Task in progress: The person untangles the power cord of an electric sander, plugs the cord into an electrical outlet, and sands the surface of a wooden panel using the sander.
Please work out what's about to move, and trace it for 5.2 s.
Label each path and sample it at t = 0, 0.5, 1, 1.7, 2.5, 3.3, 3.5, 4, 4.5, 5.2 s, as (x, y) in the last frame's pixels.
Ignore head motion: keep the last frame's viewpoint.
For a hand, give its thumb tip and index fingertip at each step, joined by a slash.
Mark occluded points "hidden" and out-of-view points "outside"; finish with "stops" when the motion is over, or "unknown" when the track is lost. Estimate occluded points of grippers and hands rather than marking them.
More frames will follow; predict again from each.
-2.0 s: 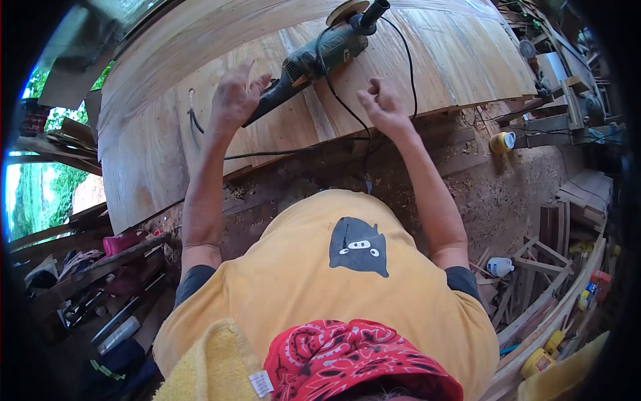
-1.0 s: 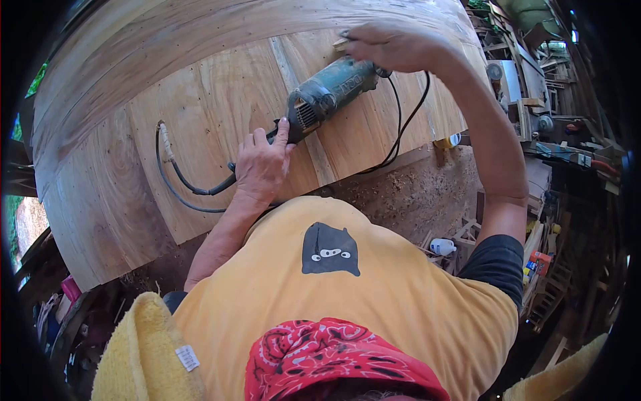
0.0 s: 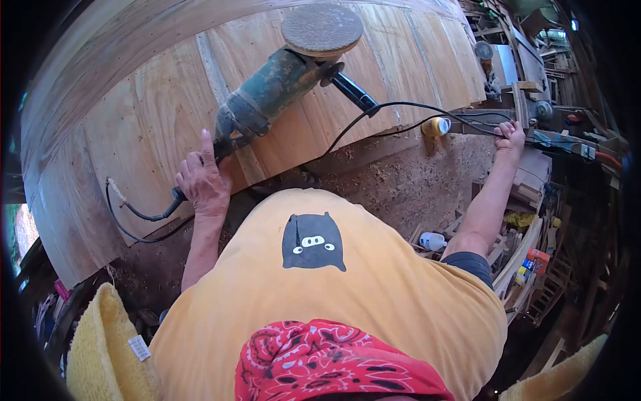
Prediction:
green electric disc sander: (265, 92) (285, 76) (303, 26) stops
black power cord with plug: (426, 106) (450, 150) (481, 162) (446, 192) (526, 140) (573, 136) (548, 123) (536, 127) (525, 131) (527, 133)
left hand: (225, 158)/(205, 130) (279, 145)/(261, 146) (441, 136)/(435, 117) (375, 193)/(362, 204) (565, 162)/(563, 174) (580, 101)/(581, 109) (583, 106)/(581, 112) unknown
right hand: (518, 119)/(513, 120) (518, 144)/(512, 145) (502, 159)/(490, 151) (513, 195)/(509, 188) (515, 160)/(510, 158) (512, 124)/(508, 113) (507, 123)/(502, 125) unknown

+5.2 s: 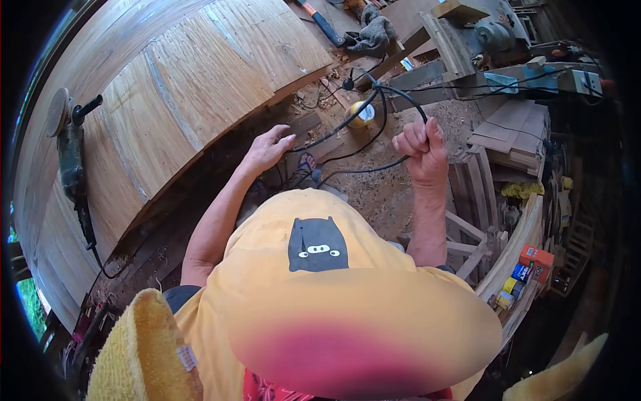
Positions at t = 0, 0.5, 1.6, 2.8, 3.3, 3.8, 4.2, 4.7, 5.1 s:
black power cord with plug: (379, 90) (371, 109) (324, 112) (335, 189) (333, 151) (336, 138) (338, 128) (432, 220) (302, 160)
left hand: (294, 139)/(288, 130) (346, 162)/(341, 153) (294, 157)/(287, 157) (318, 103)/(307, 123) (188, 35)/(197, 68) unknown
right hand: (438, 117)/(423, 140) (429, 138)/(414, 162) (431, 141)/(412, 165) (350, 121)/(327, 117) (328, 174)/(340, 178) unknown

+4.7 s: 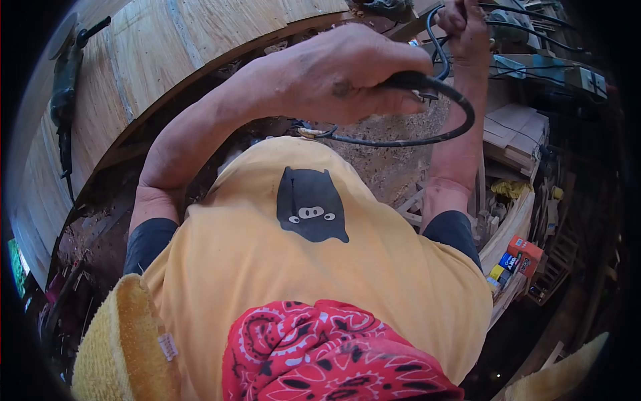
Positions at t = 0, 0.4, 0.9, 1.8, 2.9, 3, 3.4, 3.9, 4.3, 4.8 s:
black power cord with plug: (451, 132) (309, 76) (399, 89) (417, 93) (413, 101) (412, 102) (398, 90) (381, 58) (361, 35) (318, 10)
left hand: (400, 98)/(406, 79) outside/(294, 3) (299, 13)/(306, 19) (349, 111)/(344, 119) unknown
right hand: (466, 0)/(453, 9) (316, 116)/(318, 128) (509, 149)/(493, 154) (481, 41)/(479, 49) unknown

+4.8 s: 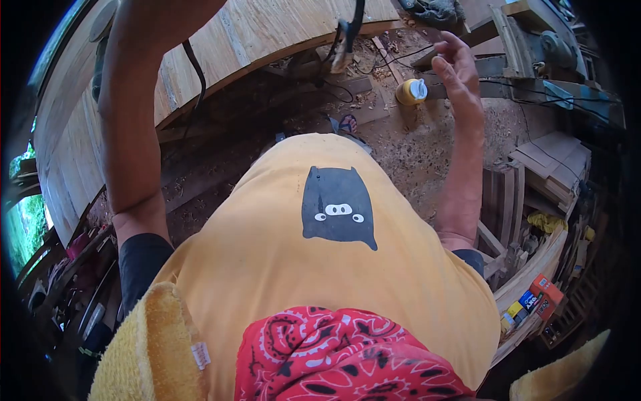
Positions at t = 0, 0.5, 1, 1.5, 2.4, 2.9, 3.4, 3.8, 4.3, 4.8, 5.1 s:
green electric disc sander: (99, 70) (99, 70) (99, 70) (99, 70) (113, 79) (118, 78) (121, 77) (127, 77) (115, 52) stops
black power cord with plug: (353, 30) (245, 0) (244, 107) (161, 98) (339, 104) (280, 65) (283, 90) (292, 101) (311, 62) (300, 21) (408, 58)
left hand: outside (60, 91)/(89, 85) (234, 120)/(206, 88) (44, 214)/(51, 211) (132, 97)/(139, 102) (126, 90)/(137, 92) (128, 83)/(139, 90) (133, 77)/(140, 85) (299, 64)/(295, 63) (82, 52)/(98, 31) (366, 75)/(387, 15)
right hand: (441, 63)/(442, 39) (379, 58)/(381, 72) (244, 83)/(260, 87) (367, 76)/(377, 81) (392, 88)/(398, 105) (313, 62)/(327, 76) (306, 91)/(317, 103) (310, 105)/(318, 117) (325, 64)/(330, 69) (469, 93)/(463, 93) (432, 42)/(438, 44)

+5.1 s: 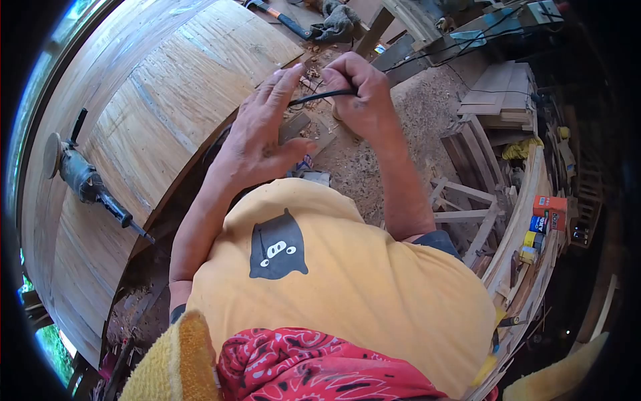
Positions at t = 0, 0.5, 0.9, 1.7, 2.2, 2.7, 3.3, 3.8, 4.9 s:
black power cord with plug: (316, 96) (372, 162) (368, 142) (515, 84) (550, 76) (540, 40) (544, 50) (548, 56) (532, 39)
left hand: (290, 128)/(284, 72) (356, 177)/(354, 172) (261, 167)/(261, 174) (470, 19)/(472, 15) unknown
right hand: (328, 73)/(334, 72) (381, 132)/(355, 130) (472, 131)/(468, 129) (574, 72)/(569, 71) (588, 58)/(584, 59) unknown

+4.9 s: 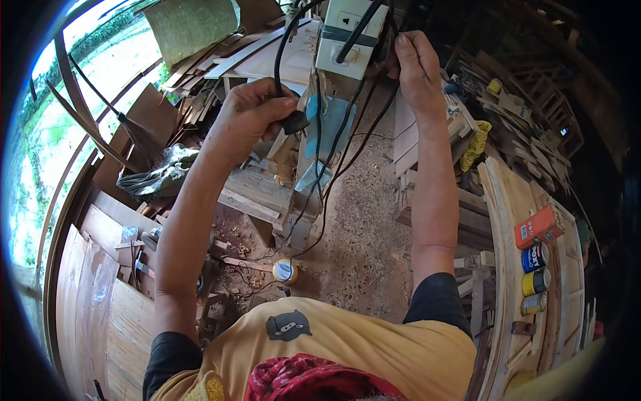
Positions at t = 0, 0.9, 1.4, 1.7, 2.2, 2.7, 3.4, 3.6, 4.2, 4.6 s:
black power cord with plug: (361, 145) (359, 139) (330, 174) (343, 143) (356, 169) (352, 174) (373, 167) (372, 170) (382, 161) (387, 151)
left hand: (290, 98)/(291, 99) (283, 26)/(287, 30) (217, 34)/(222, 40) (275, 27)/(270, 37) (312, 14)/(296, 29) (334, 14)/(321, 18) (367, 10)/(355, 35) (346, 15)/(338, 34) (363, 10)/(357, 15) (345, 8)/(344, 16)
right hand: (399, 39)/(393, 49) (394, 77)/(399, 75) (372, 44)/(374, 51) (368, 52)/(376, 50) (336, 65)/(359, 50) (335, 107)/(354, 93) (364, 113)/(375, 108) (370, 110)/(380, 104) (379, 95)/(393, 89) (389, 44)/(410, 43)

